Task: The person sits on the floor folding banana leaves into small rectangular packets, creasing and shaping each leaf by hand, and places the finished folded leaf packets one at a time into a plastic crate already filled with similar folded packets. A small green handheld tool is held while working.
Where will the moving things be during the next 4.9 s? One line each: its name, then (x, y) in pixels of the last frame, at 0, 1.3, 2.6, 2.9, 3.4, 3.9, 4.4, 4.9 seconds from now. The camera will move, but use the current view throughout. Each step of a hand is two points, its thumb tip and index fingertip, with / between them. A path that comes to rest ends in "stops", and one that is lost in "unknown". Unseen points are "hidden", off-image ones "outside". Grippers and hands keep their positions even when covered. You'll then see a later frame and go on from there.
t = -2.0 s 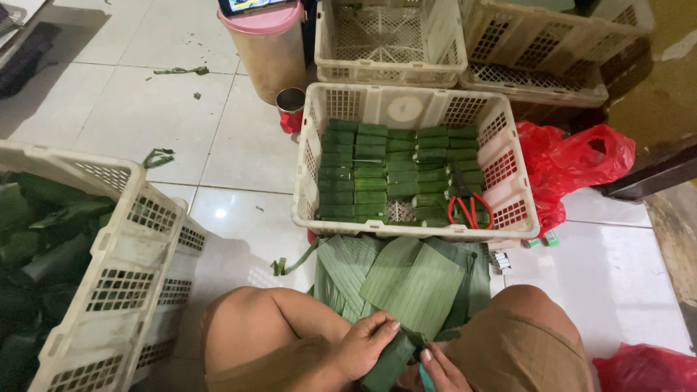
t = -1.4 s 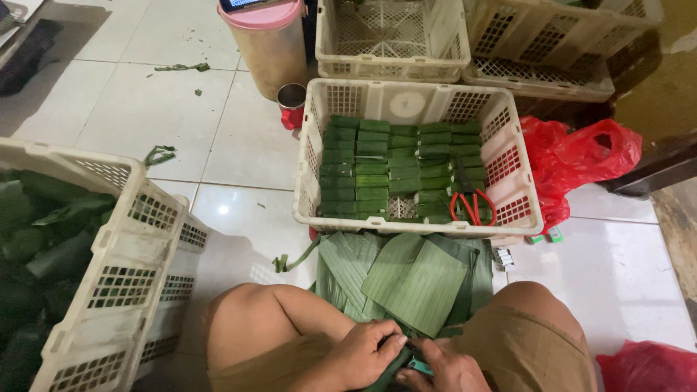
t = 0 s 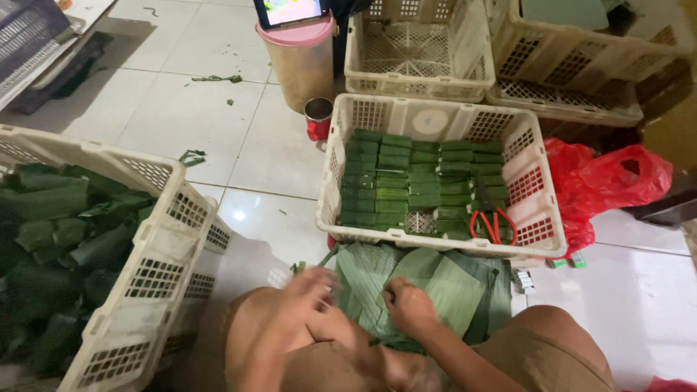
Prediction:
small green stapler: (390, 295) (464, 309) (410, 299) (406, 296) hidden hidden hidden hidden
broad banana leaf wrapper: (444, 289) (444, 305) (451, 297) stops
narrow banana leaf strip: hidden (379, 274) (384, 302) (382, 299) (376, 299) (388, 308) (395, 306) (389, 304)
left hand: (326, 285)/(333, 276) (372, 284)/(370, 275) (370, 278)/(377, 268) (377, 283)/(376, 280) (363, 277)/(367, 273) (378, 295)/(384, 283) (390, 299)/(397, 286) (384, 291)/(388, 282)
right hand: (380, 290)/(388, 288) (455, 308)/(462, 301) (388, 295)/(406, 283) (384, 293)/(397, 290) (478, 316)/(477, 313) (451, 220)/(453, 216) (429, 218)/(423, 210) (428, 223)/(429, 206)

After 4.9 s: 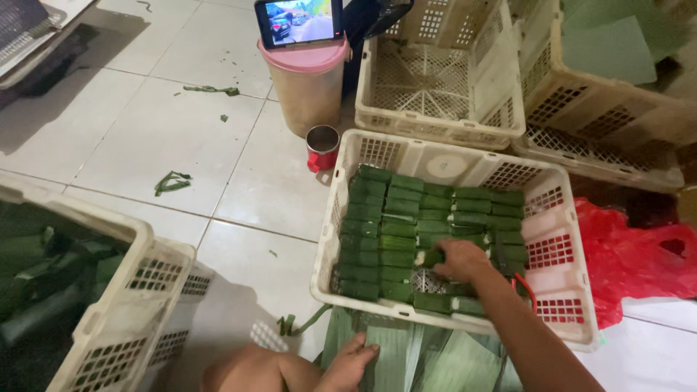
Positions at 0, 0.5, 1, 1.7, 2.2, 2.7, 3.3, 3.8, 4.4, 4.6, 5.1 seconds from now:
small green stapler: hidden (472, 338) (470, 366) outside outside outside outside (480, 343) (478, 373) outside outside
broad banana leaf wrapper: (463, 365) (463, 365) (463, 365) (463, 365) (463, 365) (463, 365) (463, 365) (463, 365) outside outside outside
narrow banana leaf strip: (383, 357) (394, 371) outside outside outside outside (482, 380) (465, 352) outside outside outside
small leaf-wrapped roll: (432, 258) (446, 360) (408, 385) outside outside outside (484, 386) (466, 356) outside outside outside
left hand: (379, 342)/(383, 330) (374, 332)/(394, 329) (392, 361)/(402, 345) (397, 388)/(417, 390) outside outside outside outside outside/(476, 375) (379, 293)/(391, 291) (395, 374)/(418, 376)
right hand: (431, 270)/(433, 249) (455, 365)/(441, 327) (456, 381)/(467, 373) outside/(456, 385) outside outside outside/(482, 378) (457, 347)/(465, 320) (470, 383)/(465, 347) outside outside/(496, 383)

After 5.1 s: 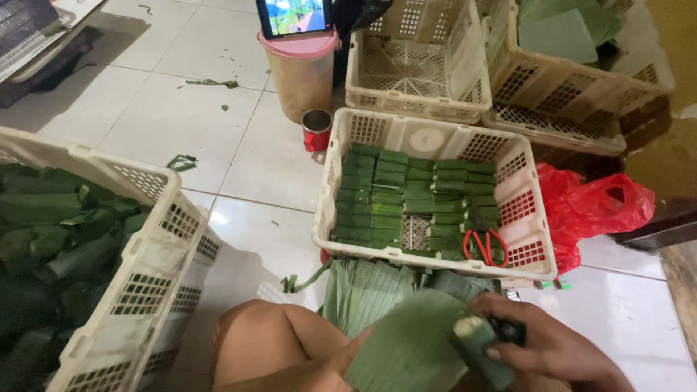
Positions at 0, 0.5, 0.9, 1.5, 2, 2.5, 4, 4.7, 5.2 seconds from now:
small green stapler: (507, 331) (452, 329) (460, 338) (446, 348) (417, 352) (426, 349) (422, 356) (433, 357) (436, 370)
broad banana leaf wrapper: (408, 346) (411, 339) (432, 328) (420, 330) (425, 315) (418, 330) (397, 365) stops
narrow banana leaf strip: (482, 351) (425, 331) hidden hidden hidden hidden hidden hidden hidden
small leaf-wrapped roll: (482, 351) (425, 331) hidden hidden hidden hidden hidden hidden hidden
left hand: (388, 316)/(409, 321) (385, 306)/(394, 302) (425, 324)/(384, 280) (407, 332)/(410, 322) (399, 328)/(397, 296) (400, 330)/(397, 309) (391, 338)/(397, 332) (393, 335)/(398, 335) (386, 324)/(401, 330)
right hand: (495, 356)/(476, 317) (432, 330)/(438, 312) (435, 333)/(435, 311) (432, 341)/(430, 324) (394, 356)/(407, 314) (409, 349)/(411, 330) (402, 347)/(404, 340) (412, 348)/(414, 338) (419, 330)/(415, 329)

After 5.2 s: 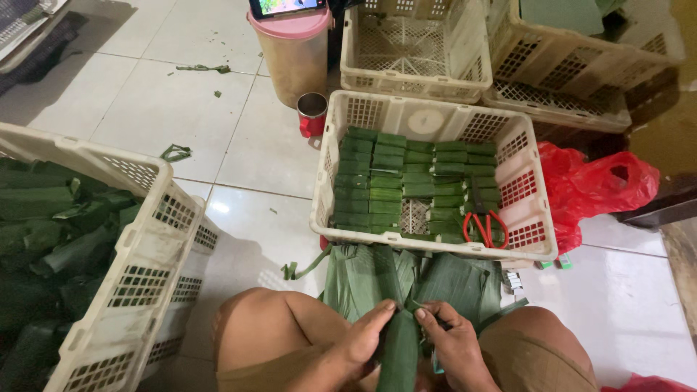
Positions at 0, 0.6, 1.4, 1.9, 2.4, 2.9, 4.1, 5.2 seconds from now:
small green stapler: (438, 351) (429, 357) (414, 353) (453, 330) (454, 357) (445, 353) (440, 361) (417, 370)
broad banana leaf wrapper: (400, 351) (378, 357) (371, 367) (380, 329) (401, 339) (403, 354) (404, 372) (386, 372)
left hand: (388, 308)/(403, 313) (394, 314)/(396, 327) (396, 331)/(393, 335) (344, 274)/(393, 289) (408, 347)/(405, 304) (398, 332)/(403, 325) (409, 353)/(400, 346) (401, 342)/(397, 343)
right hand: (420, 312)/(416, 311) (418, 368)/(422, 319) (404, 361)/(412, 338) (431, 334)/(434, 301) (431, 353)/(430, 345) (421, 336)/(422, 334) (418, 351)/(414, 340) (402, 380)/(408, 338)

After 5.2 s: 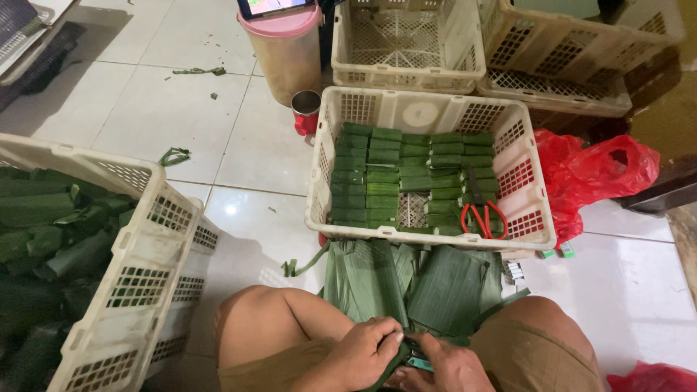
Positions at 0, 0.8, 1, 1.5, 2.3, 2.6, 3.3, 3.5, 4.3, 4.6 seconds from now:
small green stapler: (419, 363) (422, 302) (423, 290) (401, 284) (436, 289) (449, 291) hidden hidden (420, 296) (425, 300)
broad banana leaf wrapper: (390, 366) (371, 331) (342, 312) (268, 290) (105, 243) stops
narrow banana leaf strip: hidden hidden hidden hidden (379, 292) (387, 287) (351, 287) (354, 287) (389, 307) (388, 307)
left hand: (401, 335)/(397, 336) (367, 304)/(381, 309) (340, 289)/(353, 288) (173, 260)/(178, 230) (372, 277)/(355, 263) (378, 276)/(374, 267) (346, 273)/(350, 257) (347, 274)/(351, 257) (380, 287)/(391, 288) (380, 292)/(386, 290)
right hand: (405, 373)/(410, 331) (438, 293)/(433, 290) (407, 284)/(414, 282) (387, 288)/(396, 273) (464, 290)/(476, 277) (439, 287)/(440, 279) (391, 276)/(401, 275) (385, 276)/(417, 263) (399, 296)/(402, 290) (409, 302)/(416, 275)

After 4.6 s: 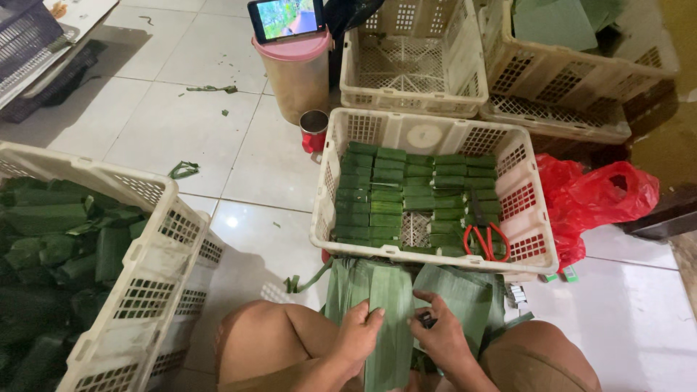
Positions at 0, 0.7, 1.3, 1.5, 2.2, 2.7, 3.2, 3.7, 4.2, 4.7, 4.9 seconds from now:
small green stapler: (427, 320) hidden hidden hidden (454, 225) hidden hidden hidden (439, 360) (433, 362) (468, 369)
narrow banana leaf strip: (389, 327) (339, 288) (362, 295) (371, 289) (382, 286) (406, 296) (416, 297) (410, 312) (406, 338) (405, 363) (435, 340)
small leaf-wrapped roll: (418, 203) (418, 203) (422, 210) (421, 212) (429, 231) (408, 307) (419, 323) (407, 326) (407, 341) (406, 363) (436, 340)
left hand: (381, 311)/(387, 309) (335, 288)/(346, 275) (366, 306)/(372, 290) (378, 300)/(382, 282) (365, 280)/(382, 273) (392, 281)/(410, 282) (403, 302)/(417, 297) (401, 314)/(411, 312) (400, 339)/(406, 330) (410, 344)/(404, 342) (417, 294)/(413, 299)
right hand: (410, 322)/(417, 294) (429, 328)/(426, 311) (424, 215)/(418, 206) (420, 217)/(415, 207) (434, 233)/(434, 215) (418, 321)/(412, 288) (443, 339)/(449, 334) (414, 353)/(417, 332) (418, 357)/(422, 331) (417, 370)/(414, 342) (448, 347)/(439, 331)

